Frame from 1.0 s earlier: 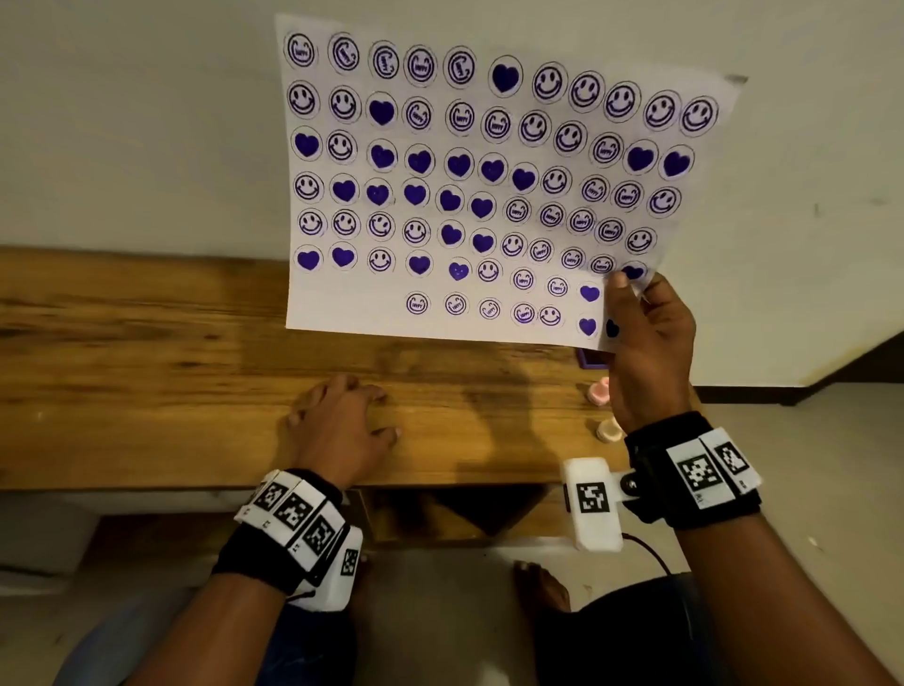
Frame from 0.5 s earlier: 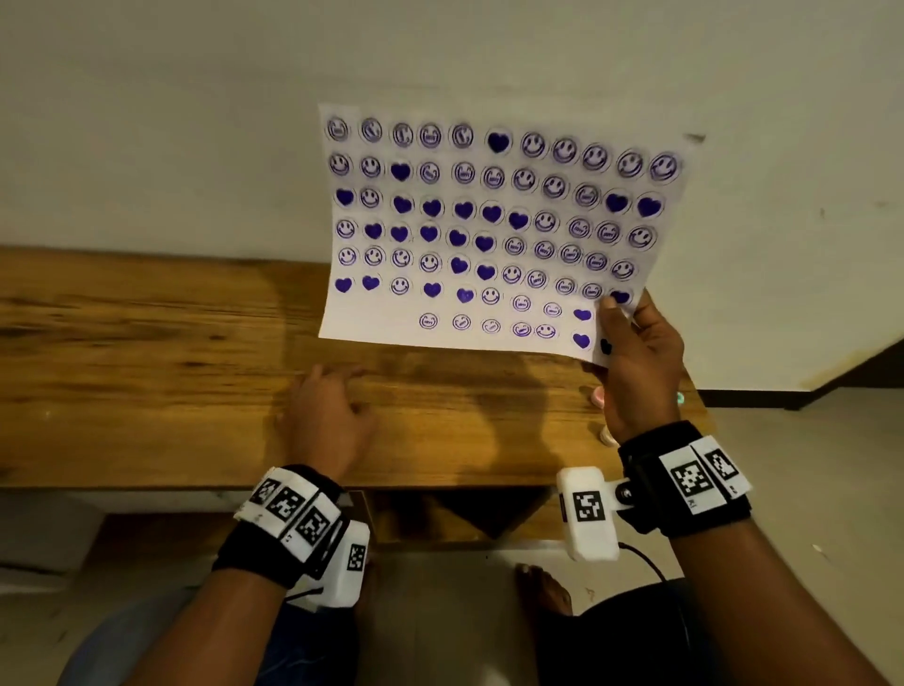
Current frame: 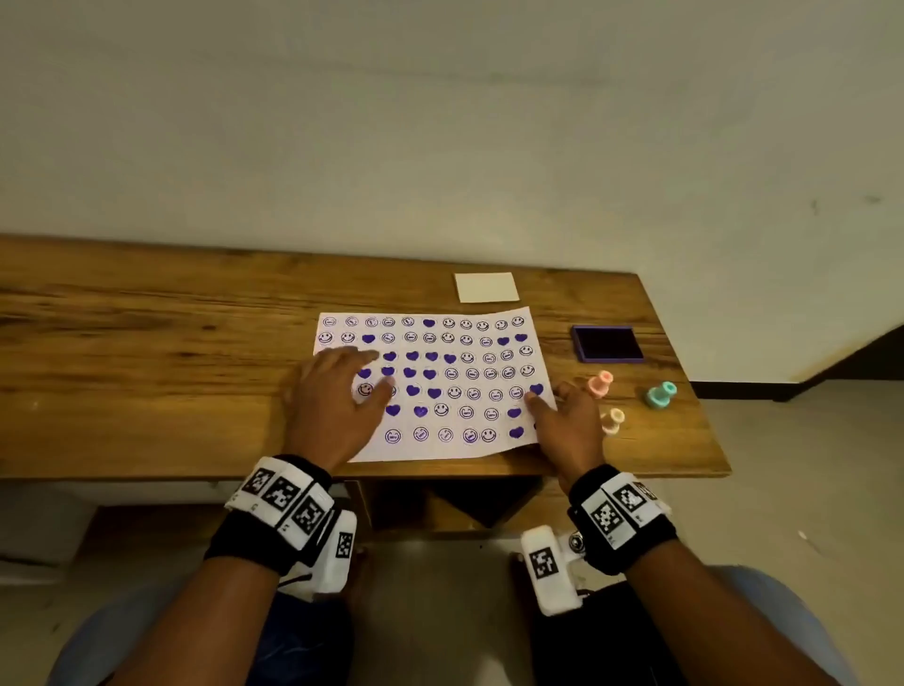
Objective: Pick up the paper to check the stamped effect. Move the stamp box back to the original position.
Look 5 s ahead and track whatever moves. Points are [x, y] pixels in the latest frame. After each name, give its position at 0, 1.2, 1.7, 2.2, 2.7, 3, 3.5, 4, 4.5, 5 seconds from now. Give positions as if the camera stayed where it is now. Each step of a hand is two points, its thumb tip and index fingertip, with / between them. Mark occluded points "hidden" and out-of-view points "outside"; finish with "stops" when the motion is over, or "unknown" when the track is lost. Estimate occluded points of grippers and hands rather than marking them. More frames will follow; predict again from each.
white ink pad box lid: [486, 287] [473, 283] [520, 262] [614, 347] [600, 345] stops
left hand: [389, 374]/[378, 353] [452, 410]/[436, 364] [464, 413]/[450, 367] [465, 413]/[457, 371] [463, 410]/[454, 371] stops
right hand: [527, 393]/[526, 385] [442, 290]/[482, 284] [492, 268]/[528, 247] [592, 350]/[622, 335] [572, 348]/[608, 327] [571, 346]/[607, 328] [573, 349]/[608, 326] [576, 341]/[611, 332] [575, 347]/[604, 335] [571, 351]/[603, 331]

